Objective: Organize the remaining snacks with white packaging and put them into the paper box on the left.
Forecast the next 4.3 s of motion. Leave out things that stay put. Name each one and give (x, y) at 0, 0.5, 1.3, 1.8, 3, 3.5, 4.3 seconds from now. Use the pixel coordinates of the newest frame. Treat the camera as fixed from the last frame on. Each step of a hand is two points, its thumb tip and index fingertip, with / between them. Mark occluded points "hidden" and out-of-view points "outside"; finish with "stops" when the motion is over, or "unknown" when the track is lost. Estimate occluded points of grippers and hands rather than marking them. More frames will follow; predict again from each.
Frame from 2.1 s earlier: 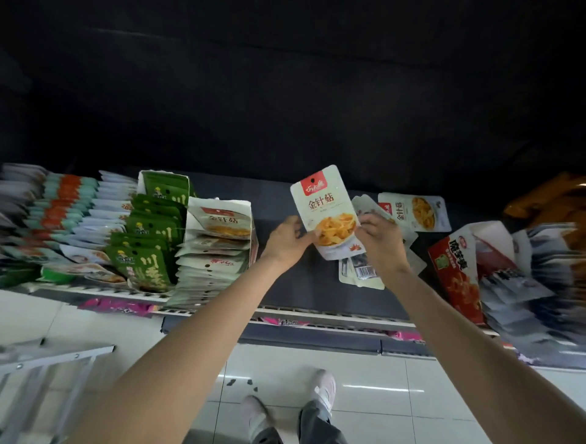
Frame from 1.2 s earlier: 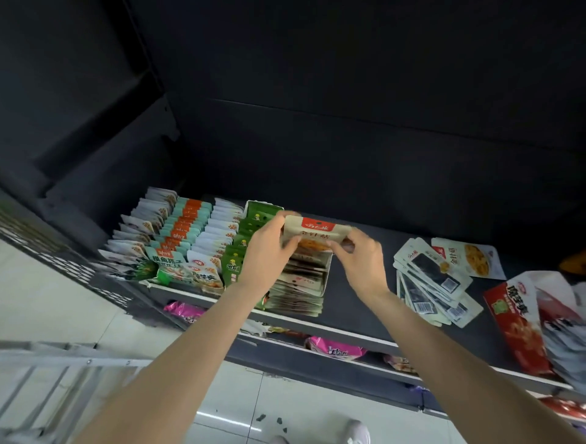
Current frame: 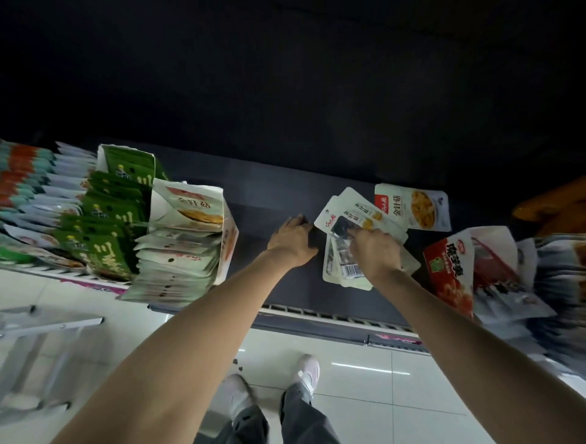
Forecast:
white enoki mushroom snack packet: (357, 226) (312, 178) (172, 216) (178, 210) hidden hidden hidden
white enoki mushroom snack packet: hidden hidden (368, 226) (368, 226) (194, 159) (204, 204) (193, 204)
white enoki mushroom snack packet: hidden hidden hidden hidden hidden (329, 257) (343, 235)
left hand: (318, 245)/(311, 218) (279, 165)/(276, 159) (132, 203)/(147, 192) (285, 217)/(288, 204) (129, 149)/(116, 139) (156, 211)/(167, 203) (300, 251)/(294, 224)
right hand: (356, 236)/(355, 229) (327, 192)/(332, 179) (194, 208)/(184, 200) (323, 222)/(318, 207) (216, 183)/(209, 178) (205, 221)/(192, 213) (344, 245)/(339, 234)

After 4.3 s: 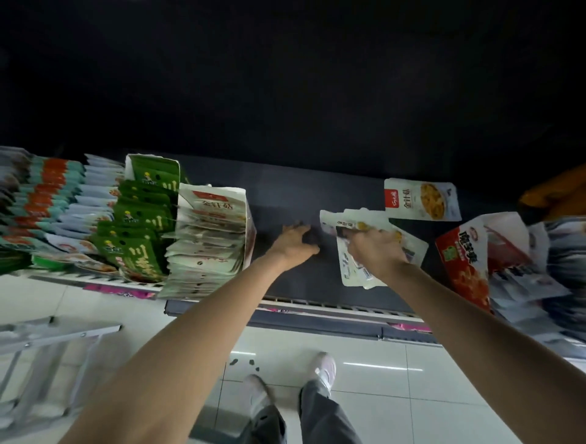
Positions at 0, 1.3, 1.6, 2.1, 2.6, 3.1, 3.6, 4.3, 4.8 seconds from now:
white enoki mushroom snack packet: (359, 228) (212, 205) (212, 206) (212, 206) hidden hidden hidden hidden hidden
white enoki mushroom snack packet: hidden (383, 251) (383, 251) (368, 253) (251, 157) (216, 210) (211, 207) (211, 207) hidden
white enoki mushroom snack packet: hidden hidden hidden hidden hidden (352, 251) (352, 251) (343, 212) (220, 159)
left hand: (317, 246)/(309, 221) (164, 223)/(187, 199) (285, 225)/(305, 205) (311, 252)/(299, 222) (213, 154)/(218, 153) (188, 215)/(192, 199) (303, 250)/(305, 223) (311, 228)/(307, 212) (159, 158)/(155, 161)
right hand: (360, 238)/(353, 228) (233, 221)/(218, 206) (324, 234)/(324, 215) (371, 244)/(366, 239) (290, 152)/(268, 131) (226, 208)/(210, 205) (343, 254)/(366, 230) (358, 222)/(355, 233) (219, 178)/(218, 163)

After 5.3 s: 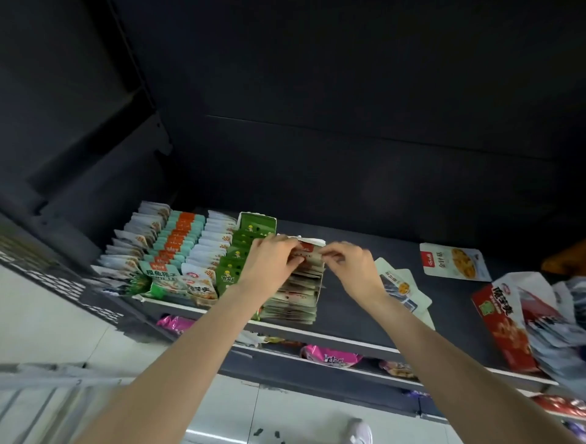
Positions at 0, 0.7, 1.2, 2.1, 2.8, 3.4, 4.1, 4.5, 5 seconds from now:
white enoki mushroom snack packet: (309, 251) (291, 252) hidden hidden hidden hidden hidden hidden hidden
white enoki mushroom snack packet: (401, 287) (384, 284) (350, 218) (308, 255) (288, 253) hidden hidden hidden hidden
white enoki mushroom snack packet: (417, 307) (417, 307) (417, 307) (417, 307) (399, 298) (363, 222) (310, 251) (295, 251) (295, 251)
white enoki mushroom snack packet: (455, 262) (455, 262) (455, 262) (455, 262) (455, 262) (455, 262) (455, 262) (455, 262) (416, 273)
left hand: (303, 254)/(303, 242) (360, 298)/(349, 281) (336, 221)/(333, 214) (308, 256)/(312, 241) (360, 304)/(346, 276) (344, 218)/(339, 211) (305, 247)/(304, 241) (389, 270)/(381, 249) (376, 299)/(358, 257)
right hand: (327, 259)/(317, 254) (397, 307)/(396, 295) (372, 235)/(372, 227) (328, 261)/(308, 253) (382, 313)/(406, 288) (364, 231)/(362, 218) (322, 237)/(313, 232) (402, 275)/(412, 261) (389, 283)/(392, 273)

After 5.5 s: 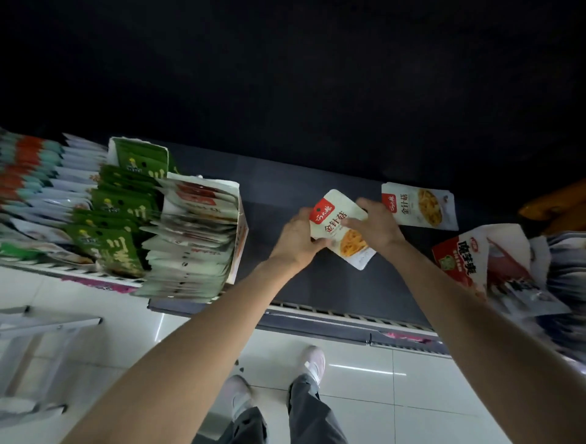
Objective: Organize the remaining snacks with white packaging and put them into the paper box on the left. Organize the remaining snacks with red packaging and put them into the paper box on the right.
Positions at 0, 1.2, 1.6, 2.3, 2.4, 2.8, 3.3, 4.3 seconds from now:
white enoki mushroom snack packet: (343, 229) (209, 192) (200, 195) (200, 195) (200, 195) (200, 195) hidden hidden
white enoki mushroom snack packet: (419, 206) (419, 206) (419, 206) (341, 223) (339, 224) (340, 213) (226, 148) (204, 193)
white enoki mushroom snack packet: hidden hidden hidden (393, 207) (393, 207) (393, 207) (393, 207) (379, 245)
left hand: (329, 240)/(317, 216) (166, 187)/(181, 171) (316, 206)/(315, 183) (318, 225)/(315, 218) (317, 230)/(316, 222) (309, 227)/(296, 203) (169, 146)/(169, 136) (299, 253)/(288, 211)
right hand: (340, 221)/(350, 217) (216, 196)/(195, 184) (341, 216)/(352, 194) (353, 232)/(356, 183) (353, 237)/(340, 189) (347, 211)/(353, 205) (220, 155)/(216, 147) (333, 254)/(346, 231)

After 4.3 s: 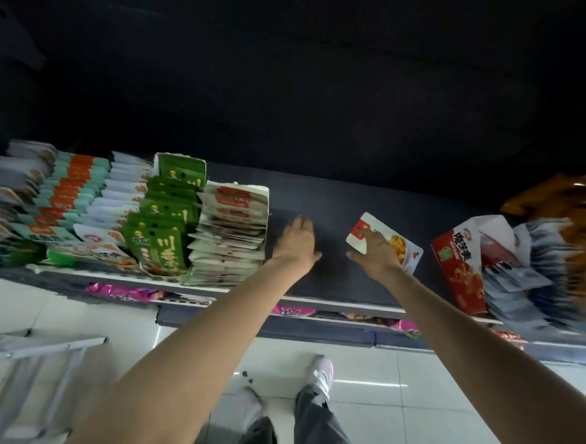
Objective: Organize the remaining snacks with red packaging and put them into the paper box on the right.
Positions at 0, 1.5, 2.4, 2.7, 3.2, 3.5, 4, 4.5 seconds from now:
white enoki mushroom snack packet: (385, 244) (300, 149) (236, 203) (238, 202) (245, 197) (241, 204) stops
left hand: (320, 250)/(307, 215) (240, 171)/(240, 154) (193, 213)/(194, 195) (202, 207)/(211, 184) (199, 190)/(213, 181) (202, 204)/(220, 199) (199, 201)/(223, 184) (197, 188)/(213, 188)
right hand: (348, 251)/(357, 231) (305, 133)/(301, 132) (260, 204)/(246, 200) (270, 205)/(255, 205) (259, 202)/(252, 174) (241, 202)/(244, 191) (251, 208)/(247, 191) (254, 193)/(241, 192)

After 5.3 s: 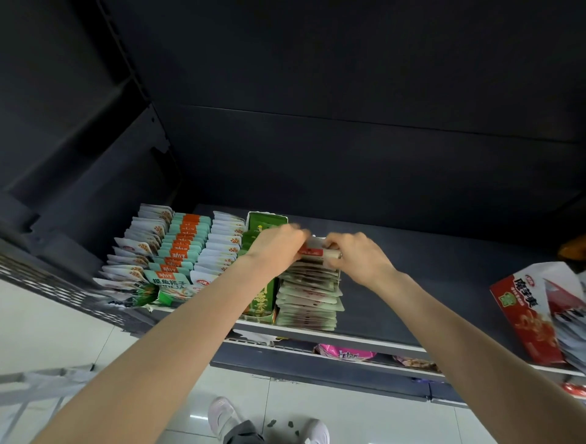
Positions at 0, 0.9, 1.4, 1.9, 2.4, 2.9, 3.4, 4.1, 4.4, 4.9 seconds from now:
left hand: (298, 247)/(303, 235) (290, 243)/(301, 239) (303, 262)/(305, 248) (294, 248)/(303, 232) (283, 258)/(313, 221) (295, 262)/(309, 240) (301, 271)/(314, 257) (294, 259)/(295, 233) (302, 276)/(296, 226) (315, 300)/(315, 277)
right hand: (330, 255)/(323, 248) (345, 250)/(322, 239) (327, 259)/(322, 243) (334, 241)/(333, 249) (344, 266)/(322, 223) (341, 256)/(326, 239) (333, 258)/(321, 250) (331, 257)/(326, 232) (319, 286)/(337, 233) (327, 269)/(322, 245)

